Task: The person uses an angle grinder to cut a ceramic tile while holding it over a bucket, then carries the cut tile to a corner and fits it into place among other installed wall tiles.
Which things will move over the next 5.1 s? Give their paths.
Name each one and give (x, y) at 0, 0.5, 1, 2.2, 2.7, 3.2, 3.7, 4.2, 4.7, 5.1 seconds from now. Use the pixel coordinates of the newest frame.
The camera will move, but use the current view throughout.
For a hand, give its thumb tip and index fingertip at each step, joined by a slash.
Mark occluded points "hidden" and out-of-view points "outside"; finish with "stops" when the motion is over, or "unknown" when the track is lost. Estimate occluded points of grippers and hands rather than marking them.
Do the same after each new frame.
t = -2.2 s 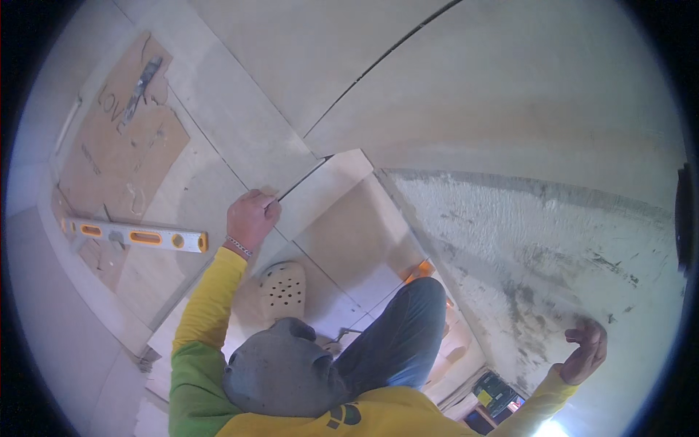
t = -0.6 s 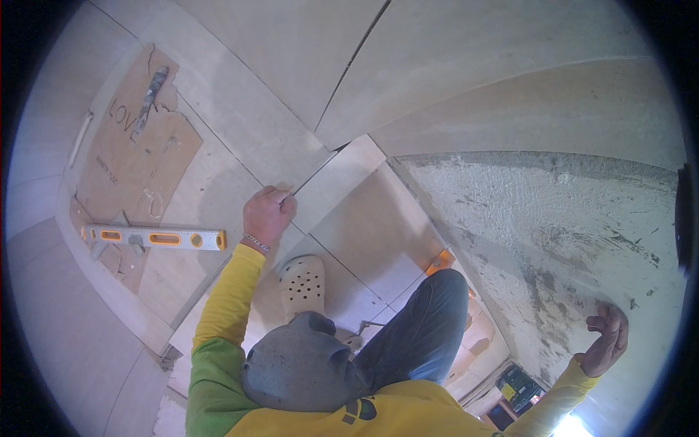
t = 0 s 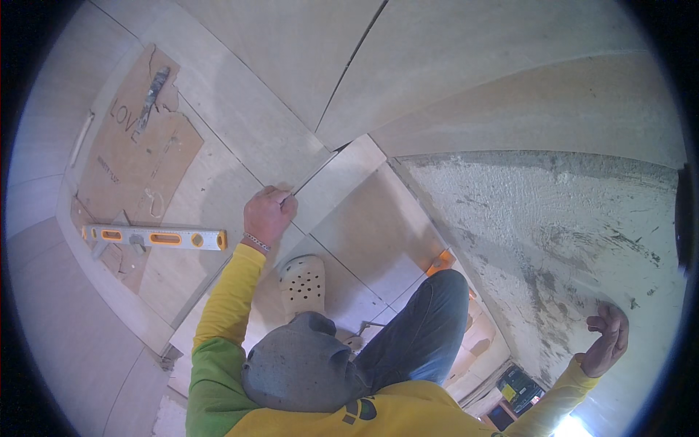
flat metal scraper blade: (309, 178) (309, 178) (309, 180) (298, 189) (298, 189) (299, 190) (299, 185) (256, 168) (247, 158) (245, 163)
left hand: (289, 196)/(289, 193) (289, 196)/(290, 194) (289, 198)/(289, 194) (261, 248)/(249, 232) (251, 254)/(242, 242) (274, 212)/(270, 209) (268, 201)/(267, 200) (231, 191)/(230, 185) (218, 168)/(216, 168) (285, 217)/(262, 189)
right hand: (616, 320)/(611, 304) (616, 320)/(611, 303) (616, 318)/(612, 300) (621, 289)/(620, 272) (610, 277)/(608, 263) (404, 244)/(410, 231) (389, 248)/(398, 234) (387, 246)/(398, 232) (389, 244)/(397, 231) (380, 208)/(381, 203)

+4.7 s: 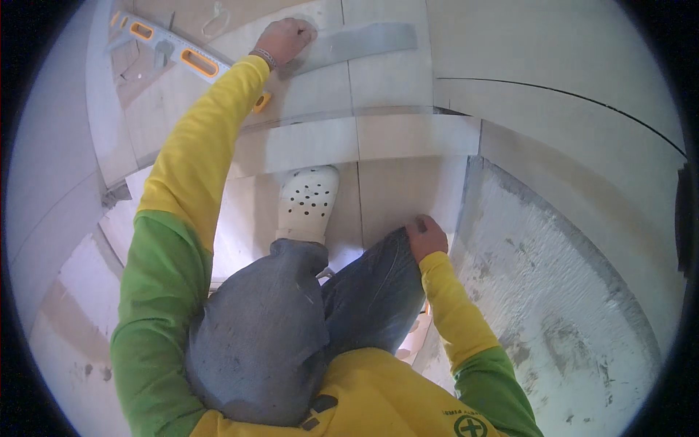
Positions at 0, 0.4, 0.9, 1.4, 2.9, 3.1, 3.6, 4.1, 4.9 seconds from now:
left hand: (314, 32)/(309, 31) (351, 127)/(352, 83) (353, 162)/(367, 104) unknown
right hand: (410, 221)/(421, 214) (431, 186)/(430, 181) (435, 163)/(425, 154) (434, 162)/(425, 154) (435, 161)/(427, 154) (435, 160)/(427, 154) (428, 160)/(421, 154) (430, 160)/(422, 156) (435, 161)/(426, 155)

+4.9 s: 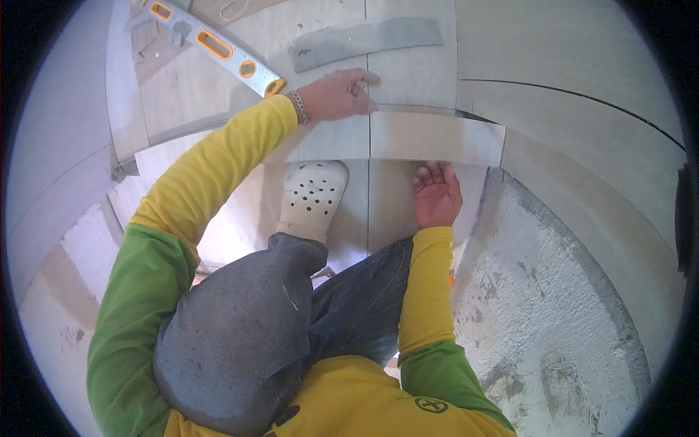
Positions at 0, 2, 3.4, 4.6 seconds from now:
left hand: (367, 105)/(374, 84) (355, 94)/(369, 73) (361, 108)/(372, 83) (372, 107)/(376, 86)

